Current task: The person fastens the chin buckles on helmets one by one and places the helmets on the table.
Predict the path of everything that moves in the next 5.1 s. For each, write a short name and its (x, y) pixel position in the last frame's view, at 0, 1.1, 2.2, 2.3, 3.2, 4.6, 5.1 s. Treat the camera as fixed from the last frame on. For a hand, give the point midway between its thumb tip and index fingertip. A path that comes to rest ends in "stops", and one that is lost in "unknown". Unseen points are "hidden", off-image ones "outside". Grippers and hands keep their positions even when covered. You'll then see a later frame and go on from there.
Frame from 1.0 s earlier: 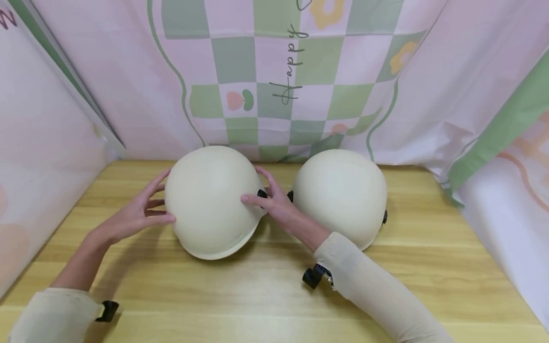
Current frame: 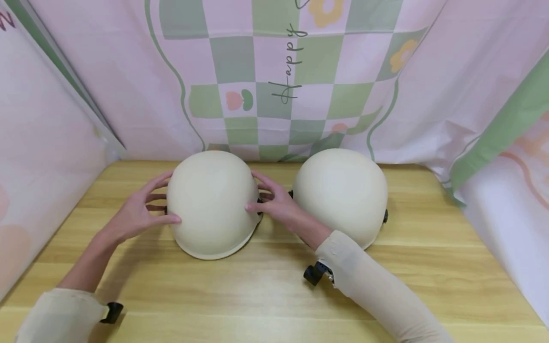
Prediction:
left hand: (189, 194) (189, 186) (272, 184) (278, 187) (319, 187) (319, 188) (320, 177)
right hand: (259, 188) (259, 187) (348, 174) (360, 173) (386, 185) (389, 189) (390, 188)

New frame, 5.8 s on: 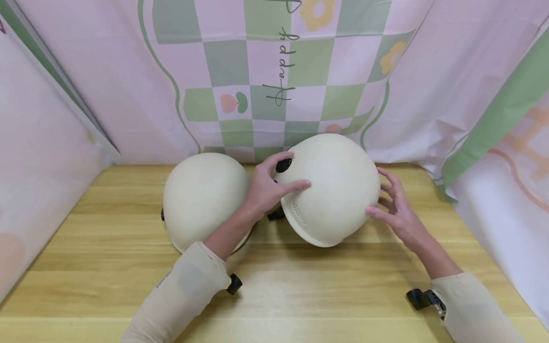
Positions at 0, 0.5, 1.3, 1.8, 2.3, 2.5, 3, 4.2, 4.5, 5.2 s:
cream helmet: (329, 189) (334, 186) (336, 185) (337, 185) (345, 185) (345, 185) (338, 187) (339, 189) (345, 197) (337, 200)
left hand: (312, 167) (313, 162) (314, 157) (315, 154) (333, 150) (336, 149) (335, 151) (296, 177) (298, 181) (299, 181)
right hand: (382, 187) (381, 183) (384, 184) (385, 187) (377, 168) (364, 163) (366, 166) (397, 171) (394, 177) (387, 174)

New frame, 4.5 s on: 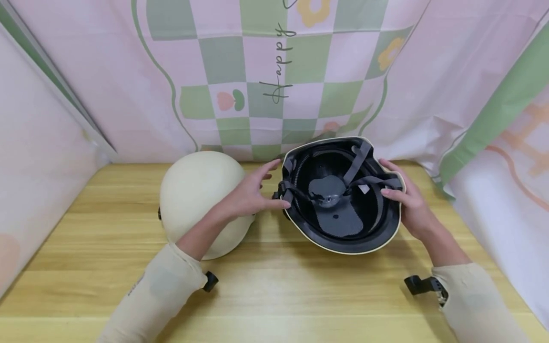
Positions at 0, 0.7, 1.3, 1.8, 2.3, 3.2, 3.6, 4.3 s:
left hand: (295, 180) (296, 180) (292, 182) (291, 185) (291, 186) (287, 191) (282, 188) (280, 183)
right hand: (392, 175) (385, 172) (339, 191) (323, 197) (317, 200) (337, 181) (337, 183) (347, 171)

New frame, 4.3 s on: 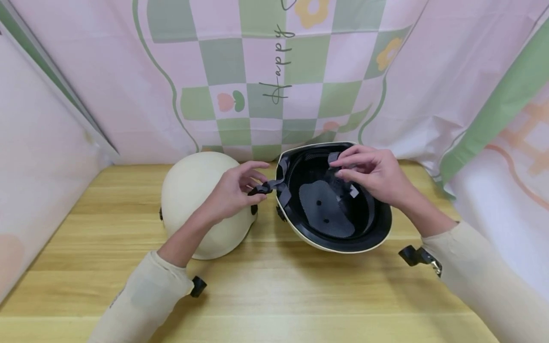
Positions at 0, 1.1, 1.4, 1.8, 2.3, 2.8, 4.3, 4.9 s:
left hand: (280, 183) (277, 181) (277, 176) (285, 174) (291, 159) (292, 150) (315, 178) (317, 180)
right hand: (347, 171) (349, 181) (344, 187) (341, 184) (348, 175) (366, 157) (341, 177) (337, 178)

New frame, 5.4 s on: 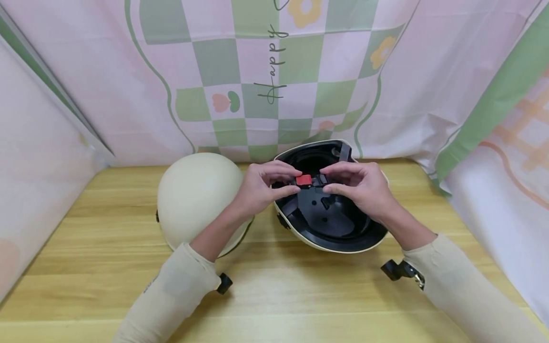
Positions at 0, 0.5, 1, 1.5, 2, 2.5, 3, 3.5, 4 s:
left hand: (311, 181) (310, 182) (309, 180) (311, 181) (306, 179) (296, 175) (293, 175) stops
right hand: (333, 181) (334, 181) (332, 180) (328, 182) (332, 179) (334, 189) (362, 171) (385, 169) (387, 172)

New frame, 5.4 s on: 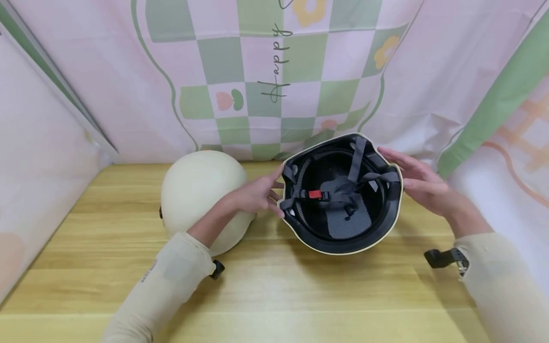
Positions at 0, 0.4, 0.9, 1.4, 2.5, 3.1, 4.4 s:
cream helmet: (341, 194) (348, 192) (347, 191) (348, 192) (345, 194) (344, 193) (356, 189)
left hand: (297, 186) (304, 190) (305, 192) (308, 196) (363, 162) (394, 168) (333, 144)

